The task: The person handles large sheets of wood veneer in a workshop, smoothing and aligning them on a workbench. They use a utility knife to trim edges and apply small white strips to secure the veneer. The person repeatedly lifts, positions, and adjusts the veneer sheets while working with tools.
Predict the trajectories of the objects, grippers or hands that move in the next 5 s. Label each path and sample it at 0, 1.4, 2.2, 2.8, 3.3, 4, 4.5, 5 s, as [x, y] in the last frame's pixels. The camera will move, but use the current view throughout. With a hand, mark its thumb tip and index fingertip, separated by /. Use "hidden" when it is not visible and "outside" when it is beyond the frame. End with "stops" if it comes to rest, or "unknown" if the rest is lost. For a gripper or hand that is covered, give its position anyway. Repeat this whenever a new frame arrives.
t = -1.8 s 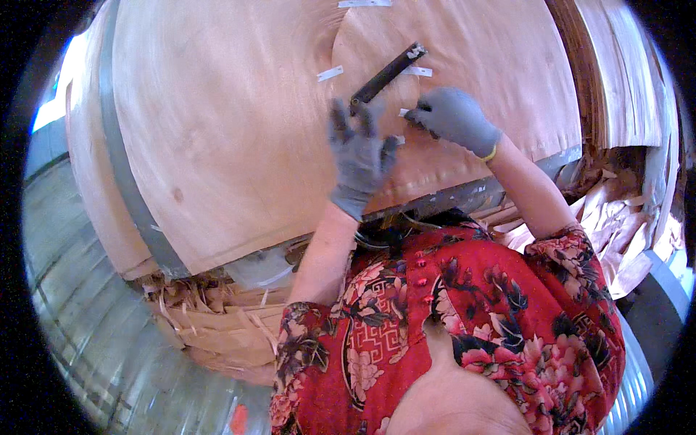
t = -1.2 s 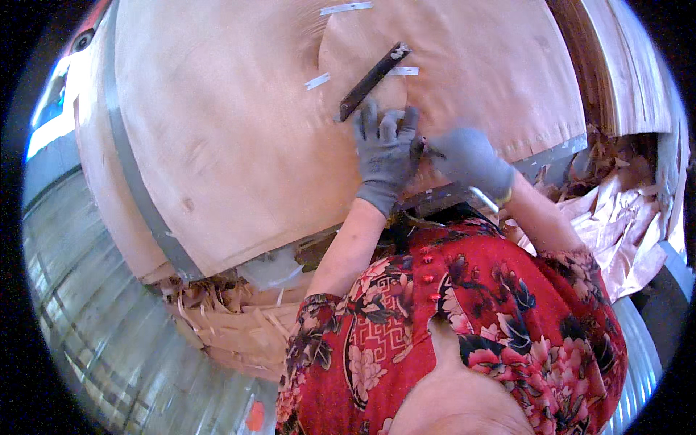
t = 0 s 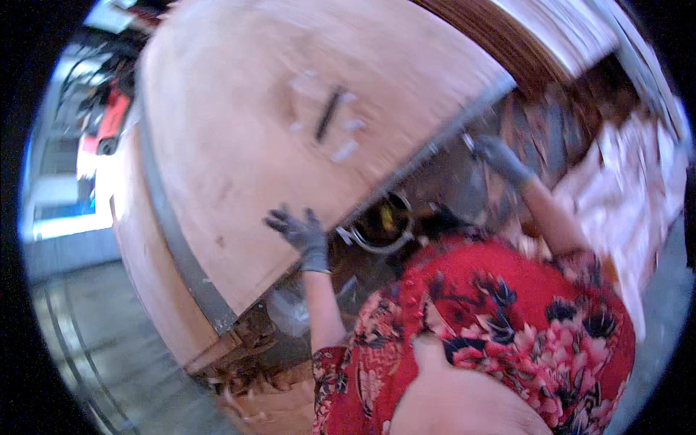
black utility knife: [328, 114] [306, 148] [546, 178] [577, 143] [584, 96] [564, 42] [560, 41] [566, 55]
left hand: [310, 208]/[282, 202] [292, 253]/[267, 253] [282, 231]/[256, 224] [404, 136]/[370, 122] [406, 148]/[371, 142] [544, 172]/[524, 176] [572, 200]/[553, 217] [550, 242]/[532, 255]
right hand: [477, 149]/[476, 147] [309, 135]/[304, 132] [541, 183]/[541, 181] [573, 143]/[571, 143] [581, 97]/[581, 94] [564, 45]/[565, 44] [557, 40]/[556, 40] [563, 55]/[561, 49]

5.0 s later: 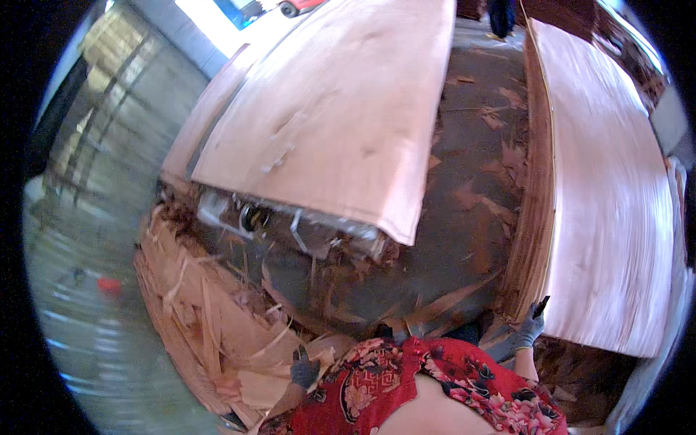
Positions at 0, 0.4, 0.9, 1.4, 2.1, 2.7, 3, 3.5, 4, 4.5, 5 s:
black utility knife: [541, 308] [456, 250] [352, 182] [346, 195] [290, 223] [276, 217] [273, 232] [268, 203] [289, 230] [409, 292] [525, 396]
large patched veneer sheet: [343, 109] [343, 109] [343, 109] [343, 109] [231, 120] [297, 107] [296, 113] [282, 113] [286, 125] [385, 112] [596, 206]
long thin bamboo stick: [551, 152] [390, 106] [317, 91] [308, 97] [270, 131] [262, 203] [249, 213] hidden hidden hidden [525, 384]
oval veneer piece with knot hole: hidden hidden hidden hidden hidden hidden hidden hidden hidden [336, 177] [549, 232]
left hand: [318, 364]/[300, 349] [273, 284]/[258, 271] [232, 264]/[228, 265] [202, 186]/[185, 183] [200, 159]/[202, 158] [304, 171]/[309, 152] [303, 191]/[315, 169] [237, 148]/[241, 141] [293, 165]/[306, 153] [412, 201]/[427, 174] [547, 215]/[548, 202]
right hand: [536, 305]/[546, 298] [439, 251]/[442, 247] [339, 187]/[338, 188] [337, 204]/[341, 204] [284, 226]/[290, 224] [266, 218]/[272, 215] [265, 233]/[271, 230] [261, 203]/[272, 199] [281, 233]/[278, 239] [386, 293]/[380, 292] [565, 359]/[564, 363]

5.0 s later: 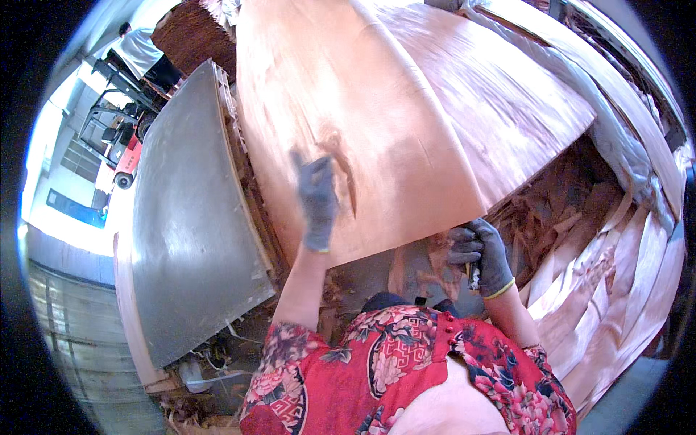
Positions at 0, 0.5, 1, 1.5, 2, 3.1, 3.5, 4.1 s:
black utility knife: [475, 276] [552, 169] [566, 106] [586, 113] [591, 110] [592, 109] [589, 110] [587, 103]
large patched veneer sheet: [348, 120] [411, 78] [453, 60] [459, 67] [460, 73] [469, 90] [471, 114] [474, 132]
long thin bamboo stick: [469, 269] [546, 160] hidden hidden hidden hidden hidden hidden
oval veneer piece with knot hole: [335, 174] [406, 120] [453, 100] [504, 113] [514, 112] [527, 118] [525, 124] [522, 124]
left hand: [331, 165]/[327, 157] [371, 211]/[380, 209] [390, 177]/[389, 174] [454, 162]/[447, 161] [472, 173]/[470, 174] [499, 185]/[498, 186] [502, 189]/[501, 194] [504, 189]/[504, 194]
right hand: [470, 219]/[471, 223] [541, 132]/[541, 134] [561, 110]/[559, 110] [582, 117]/[579, 113] [587, 112]/[585, 109] [591, 112]/[588, 106] [587, 114]/[585, 107] [583, 107]/[583, 104]

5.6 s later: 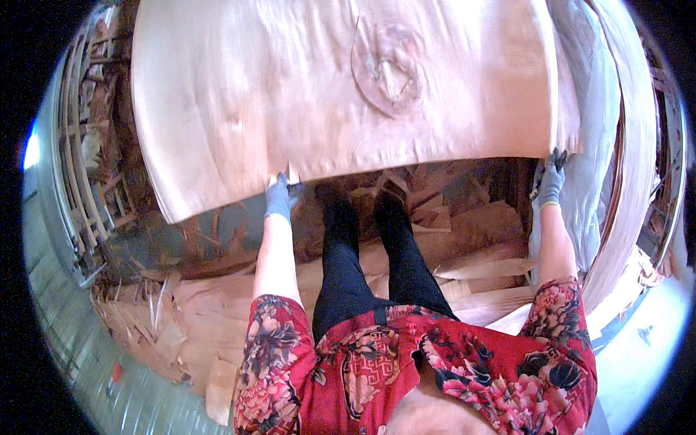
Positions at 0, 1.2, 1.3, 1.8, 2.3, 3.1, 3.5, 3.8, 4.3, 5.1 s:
black utility knife: [560, 160] [618, 237] [585, 188] [493, 106] [410, 66] [481, 192] [499, 208] [502, 114] [497, 107] [500, 106]
large patched veneer sheet: [343, 65] [369, 65] stops
long thin bamboo stick: hidden [640, 129] [577, 48] [475, 23] [483, 70] stops
oval veneer piece with knot hole: [389, 71] [388, 76] [388, 76] [388, 76] [390, 69] [450, 170] hidden hidden hidden hidden
left hand: [280, 171]/[287, 172] [300, 188]/[299, 196] [315, 204]/[312, 216] [340, 263]/[334, 271] [341, 277]/[337, 285] [338, 238]/[335, 230] [340, 225]/[329, 214] [340, 160]/[299, 128] [339, 156]/[301, 122] [337, 151]/[303, 120]
right hand: [551, 153]/[554, 150] [619, 235]/[628, 227] [583, 181]/[584, 175] [484, 103]/[488, 100] [410, 71]/[423, 63] [466, 183]/[466, 183] [497, 212]/[502, 206] [501, 117]/[504, 117] [489, 109]/[490, 115] [491, 107]/[489, 112]

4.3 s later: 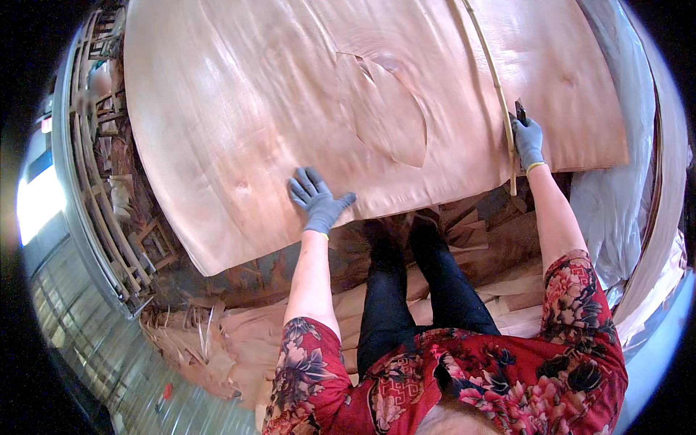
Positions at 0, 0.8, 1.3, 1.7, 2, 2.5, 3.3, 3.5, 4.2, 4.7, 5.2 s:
black utility knife: [521, 113] [523, 112] [537, 111] [529, 110] [509, 139] [494, 163] stops
left hand: [353, 197]/[306, 169] [349, 194]/[306, 171] [349, 189]/[308, 174] [342, 185]/[311, 173] [338, 178]/[310, 168] stops
right hand: [511, 118]/[514, 122] [513, 115]/[512, 121] [527, 116]/[523, 117] [522, 109]/[519, 113] [507, 107]/[516, 94] [371, 73]/[378, 51] [360, 41]/[364, 17] [371, 57]/[364, 49] [359, 65]/[365, 55] [369, 74]/[365, 58] [477, 144]/[485, 132]

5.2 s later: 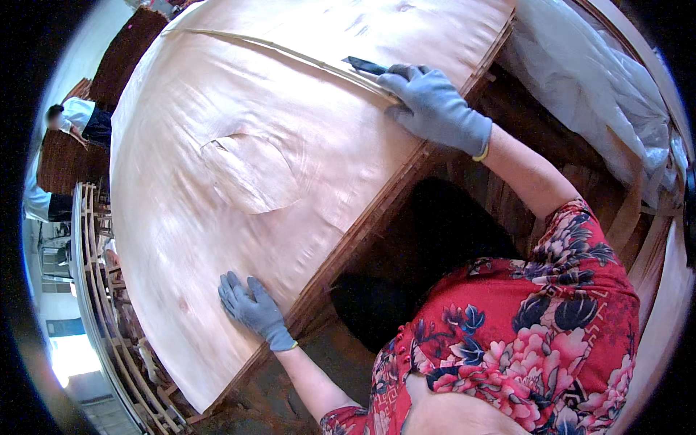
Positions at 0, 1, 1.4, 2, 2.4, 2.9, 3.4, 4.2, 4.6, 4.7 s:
left hand: [251, 276]/[230, 273] [237, 314]/[227, 306] [238, 309]/[229, 303] [236, 307]/[231, 302] [235, 308]/[230, 302] stops
right hand: [391, 104]/[381, 79] [409, 88]/[413, 85] [422, 86]/[419, 83] [439, 137]/[419, 127] [440, 134]/[418, 125] [416, 132]/[411, 113] [435, 139]/[421, 128] [402, 125]/[406, 128] [405, 125]/[406, 126] [409, 126]/[410, 124]

